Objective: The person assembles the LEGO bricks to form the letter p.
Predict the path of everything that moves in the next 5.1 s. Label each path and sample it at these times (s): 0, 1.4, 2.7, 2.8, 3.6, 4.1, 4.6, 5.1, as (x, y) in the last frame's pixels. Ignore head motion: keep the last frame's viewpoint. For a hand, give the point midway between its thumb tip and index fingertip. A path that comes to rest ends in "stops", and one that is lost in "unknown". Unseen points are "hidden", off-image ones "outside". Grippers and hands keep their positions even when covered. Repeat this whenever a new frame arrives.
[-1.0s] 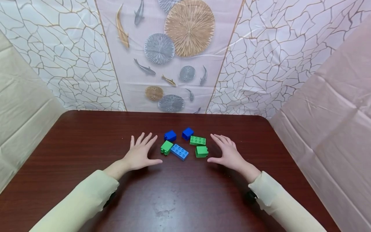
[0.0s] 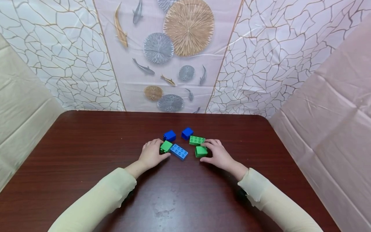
green square brick: (166, 147) (162, 147) (173, 166) stops
green square brick: (201, 151) (206, 151) (207, 150) (207, 150) (206, 150) (199, 150) (186, 153) (177, 156)
left hand: (171, 148) (167, 146) (179, 167) stops
right hand: (204, 152) (209, 151) (209, 150) (209, 150) (206, 149) (199, 149) (186, 153) (178, 157)

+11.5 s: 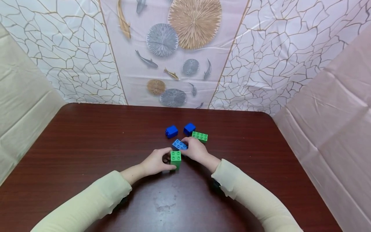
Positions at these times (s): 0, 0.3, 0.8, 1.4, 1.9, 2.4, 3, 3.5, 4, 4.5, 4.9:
light blue long brick: (180, 146) (182, 145) (188, 145) (191, 144) (188, 146) (184, 150) (183, 153) stops
right hand: (184, 145) (185, 145) (189, 144) (192, 144) (188, 145) (184, 149) (183, 152) (182, 152) (181, 153) (179, 151) (176, 153)

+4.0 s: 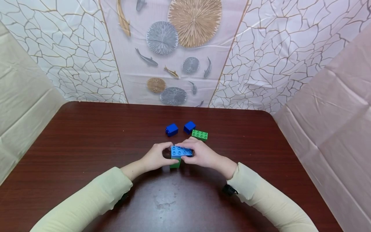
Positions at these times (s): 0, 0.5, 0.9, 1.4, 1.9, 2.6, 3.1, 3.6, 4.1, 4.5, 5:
right hand: (181, 151) (179, 150) (176, 151) (179, 151) (182, 152) (182, 152) (195, 131) (196, 123) (193, 125) (192, 125) (197, 120)

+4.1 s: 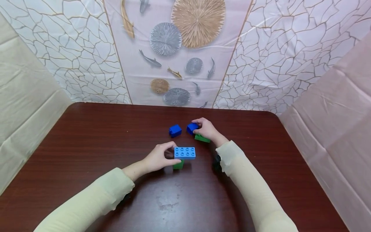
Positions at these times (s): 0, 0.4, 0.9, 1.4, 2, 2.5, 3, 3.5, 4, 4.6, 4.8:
dark blue square brick: (192, 128) (192, 127) (196, 122) (200, 121) (202, 122) (198, 124) (191, 130) (184, 139) (181, 144) stops
right hand: (196, 126) (196, 126) (201, 121) (203, 121) (204, 121) (198, 123) (192, 128) (184, 138) (181, 143) (180, 146) (180, 146)

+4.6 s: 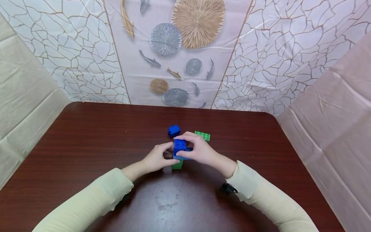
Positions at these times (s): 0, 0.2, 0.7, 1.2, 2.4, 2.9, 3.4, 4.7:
right hand: (179, 146) (179, 146) (179, 146) (181, 145) (184, 146) (184, 146) (185, 130) (176, 133)

